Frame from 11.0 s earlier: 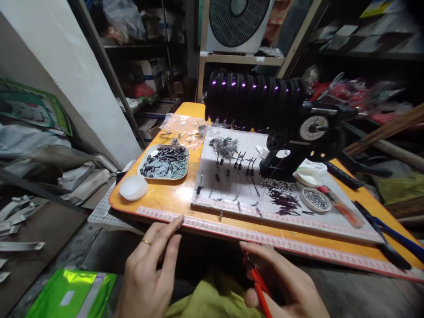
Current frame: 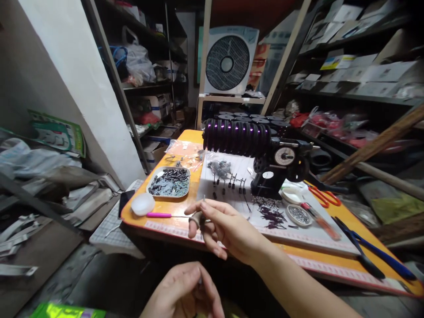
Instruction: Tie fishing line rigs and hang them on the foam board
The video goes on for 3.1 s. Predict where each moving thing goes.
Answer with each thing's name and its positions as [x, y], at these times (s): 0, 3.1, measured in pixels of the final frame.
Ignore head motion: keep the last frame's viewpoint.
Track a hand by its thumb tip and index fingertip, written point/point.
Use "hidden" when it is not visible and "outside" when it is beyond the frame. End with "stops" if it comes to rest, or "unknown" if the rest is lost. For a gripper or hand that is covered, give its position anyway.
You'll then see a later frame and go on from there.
left hand: [201, 265]/[208, 297] [172, 257]/[185, 254]
right hand: [203, 203]/[191, 212] [182, 315]/[177, 317]

